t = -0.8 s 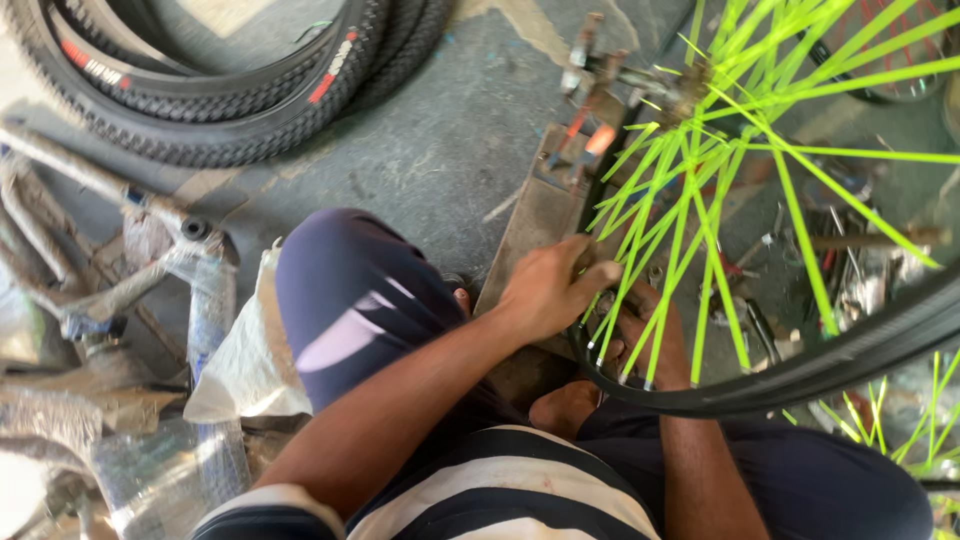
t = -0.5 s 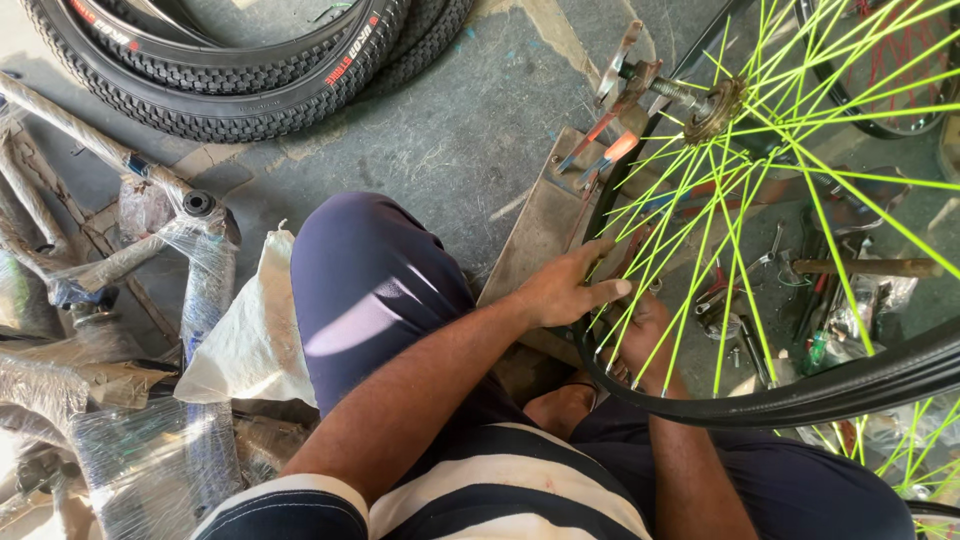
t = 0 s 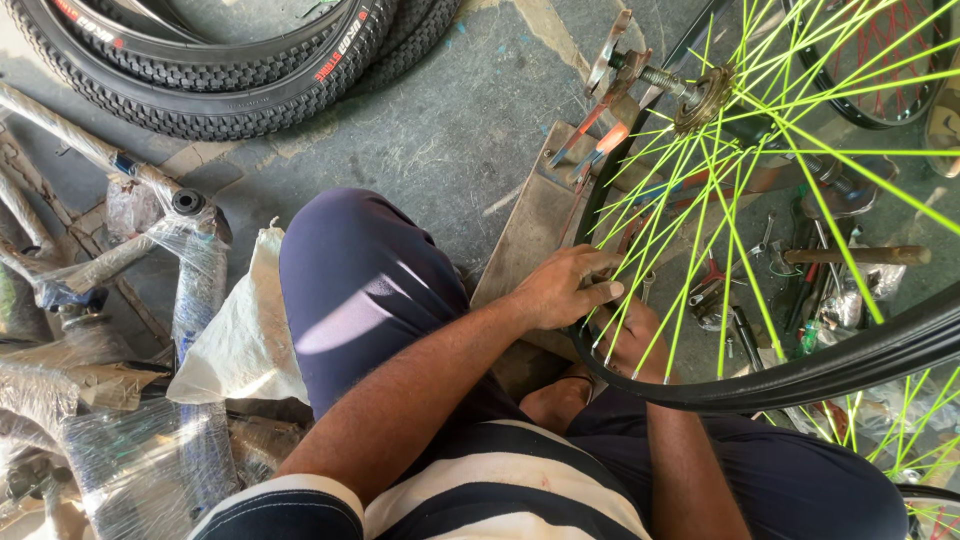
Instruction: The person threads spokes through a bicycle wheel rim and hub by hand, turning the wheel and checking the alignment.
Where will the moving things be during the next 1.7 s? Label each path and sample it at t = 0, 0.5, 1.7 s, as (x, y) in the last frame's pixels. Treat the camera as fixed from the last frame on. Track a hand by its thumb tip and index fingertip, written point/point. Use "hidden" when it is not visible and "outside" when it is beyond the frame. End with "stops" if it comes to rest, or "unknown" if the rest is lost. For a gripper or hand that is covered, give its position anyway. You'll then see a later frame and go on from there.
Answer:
left hand: (618, 289)/(619, 258) (625, 300)/(620, 264) (672, 311)/(673, 287)
right hand: (589, 321)/(589, 312) (593, 308)/(605, 293) (596, 321)/(593, 294)

